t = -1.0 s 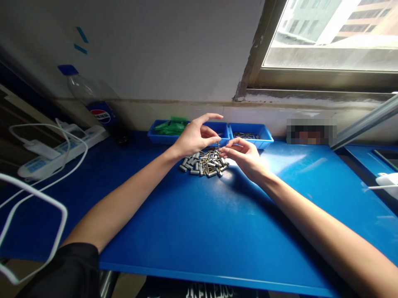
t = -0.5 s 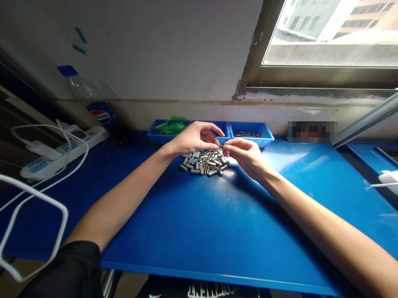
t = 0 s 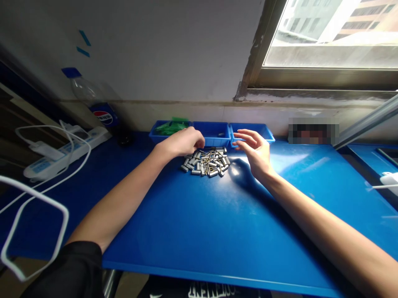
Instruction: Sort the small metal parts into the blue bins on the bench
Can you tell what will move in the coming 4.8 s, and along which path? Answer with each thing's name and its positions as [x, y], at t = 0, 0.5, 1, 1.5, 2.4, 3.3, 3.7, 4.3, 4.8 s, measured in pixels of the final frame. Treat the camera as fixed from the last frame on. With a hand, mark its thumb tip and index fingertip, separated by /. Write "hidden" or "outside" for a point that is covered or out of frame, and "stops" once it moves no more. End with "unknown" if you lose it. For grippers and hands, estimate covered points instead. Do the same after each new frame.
small metal screw: hidden hidden hidden hidden [220, 150] [240, 137] hidden hidden hidden
small metal screw: hidden hidden hidden hidden hidden hidden hidden [216, 144] [225, 146]
left hand: [195, 148]/[202, 149] [196, 149]/[202, 152] [195, 149]/[201, 153] [196, 147]/[199, 150] [218, 153]/[219, 152] [203, 150]/[208, 150] [200, 149]/[207, 149] [217, 147]/[221, 140] [219, 149]/[220, 146]
right hand: [236, 140]/[239, 133] [236, 142]/[236, 137] [235, 143]/[235, 139] [235, 144]/[235, 140] [223, 154]/[222, 151] [241, 137]/[244, 131] [237, 141]/[239, 136] [227, 150]/[225, 146] [229, 148]/[228, 145]

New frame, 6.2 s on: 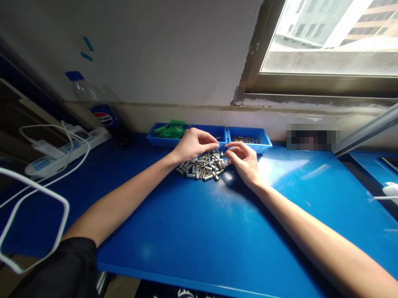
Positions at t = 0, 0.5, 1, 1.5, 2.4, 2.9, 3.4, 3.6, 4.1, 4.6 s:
left hand: [222, 148]/[219, 146] [222, 149]/[219, 144] [207, 154]/[215, 155] [200, 149]/[201, 154] [218, 152]/[218, 151] [205, 154]/[214, 157] [204, 151]/[213, 152] [206, 151]/[214, 150] [216, 149]/[223, 149] [218, 153]/[217, 149]
right hand: [225, 152]/[226, 149] [220, 156]/[220, 150] [231, 147]/[237, 134] [229, 149]/[232, 141] [226, 151]/[227, 149] [231, 149]/[234, 137] [230, 150]/[230, 143] [230, 151]/[229, 144] [224, 154]/[224, 147] [220, 156]/[219, 153]

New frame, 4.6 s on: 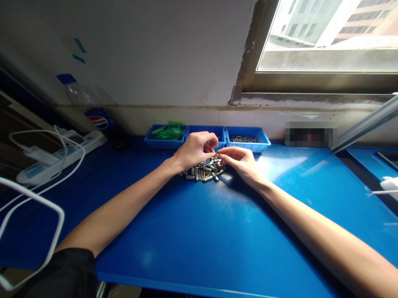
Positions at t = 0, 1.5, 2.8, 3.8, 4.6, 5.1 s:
left hand: [217, 154]/[215, 149] [216, 150]/[219, 147] [200, 157]/[206, 156] [220, 146]/[217, 141] [205, 158]/[210, 156] [199, 156]/[208, 156]
right hand: [219, 157]/[218, 153] [228, 153]/[227, 149] [230, 146]/[231, 138] [218, 157]/[218, 149] [227, 148]/[227, 145] [228, 149]/[229, 142]

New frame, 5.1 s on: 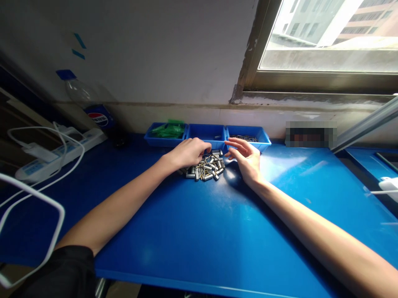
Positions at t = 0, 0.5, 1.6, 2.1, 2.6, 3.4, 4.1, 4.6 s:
small metal screw: hidden hidden hidden hidden hidden hidden [218, 150] [234, 137]
left hand: [199, 155]/[208, 155] [205, 151]/[216, 148] [213, 153]/[217, 146] [204, 157]/[210, 159] [201, 159]/[209, 161] [202, 153]/[213, 152] [221, 148]/[217, 144] [207, 155]/[212, 155]
right hand: [229, 147]/[229, 141] [227, 149]/[227, 144] [225, 149]/[225, 146] [228, 147]/[229, 141] [229, 149]/[228, 142] [228, 149]/[227, 144] [218, 157]/[220, 153] [235, 142]/[238, 140]

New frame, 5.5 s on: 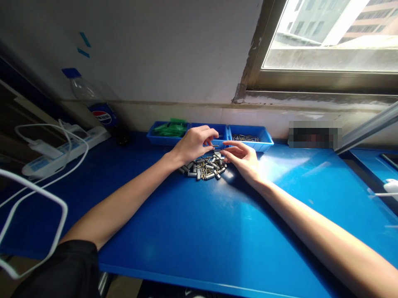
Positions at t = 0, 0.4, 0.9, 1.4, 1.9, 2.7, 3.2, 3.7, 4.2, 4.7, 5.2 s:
small metal screw: hidden hidden hidden hidden hidden [214, 145] [220, 150] hidden hidden hidden hidden
left hand: [212, 147]/[217, 141] [216, 153]/[218, 149] [216, 156]/[217, 151] [207, 154]/[212, 154] [207, 154]/[210, 158] [213, 148]/[216, 147] [220, 151]/[218, 145] [216, 153]/[221, 154] [214, 154]/[215, 157] [213, 152]/[214, 155] [211, 150]/[212, 152]
right hand: [222, 152]/[223, 145] [220, 155]/[219, 149] [224, 151]/[224, 148] [237, 147]/[237, 139] [236, 148]/[235, 141] [233, 149]/[231, 143] [223, 154]/[223, 150] [234, 144]/[237, 134] [232, 146]/[232, 141] [230, 148]/[229, 146] [221, 156]/[220, 148]

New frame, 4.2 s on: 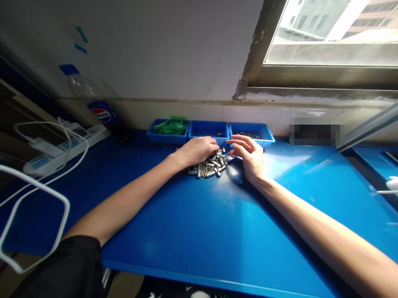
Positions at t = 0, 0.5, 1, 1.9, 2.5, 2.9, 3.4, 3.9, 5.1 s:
left hand: [214, 152]/[215, 155] [213, 150]/[214, 153] [212, 148]/[212, 150] [199, 156]/[203, 158] [211, 146]/[216, 145] [216, 148]/[218, 145] [208, 156]/[216, 149] [205, 155]/[215, 152] [220, 146]/[215, 149]
right hand: [233, 144]/[232, 138] [231, 146]/[229, 144] [221, 154]/[221, 146] [230, 146]/[232, 137] [227, 147]/[229, 142] [223, 153]/[221, 148] [235, 142]/[238, 130] [231, 144]/[232, 136] [227, 146]/[228, 145]

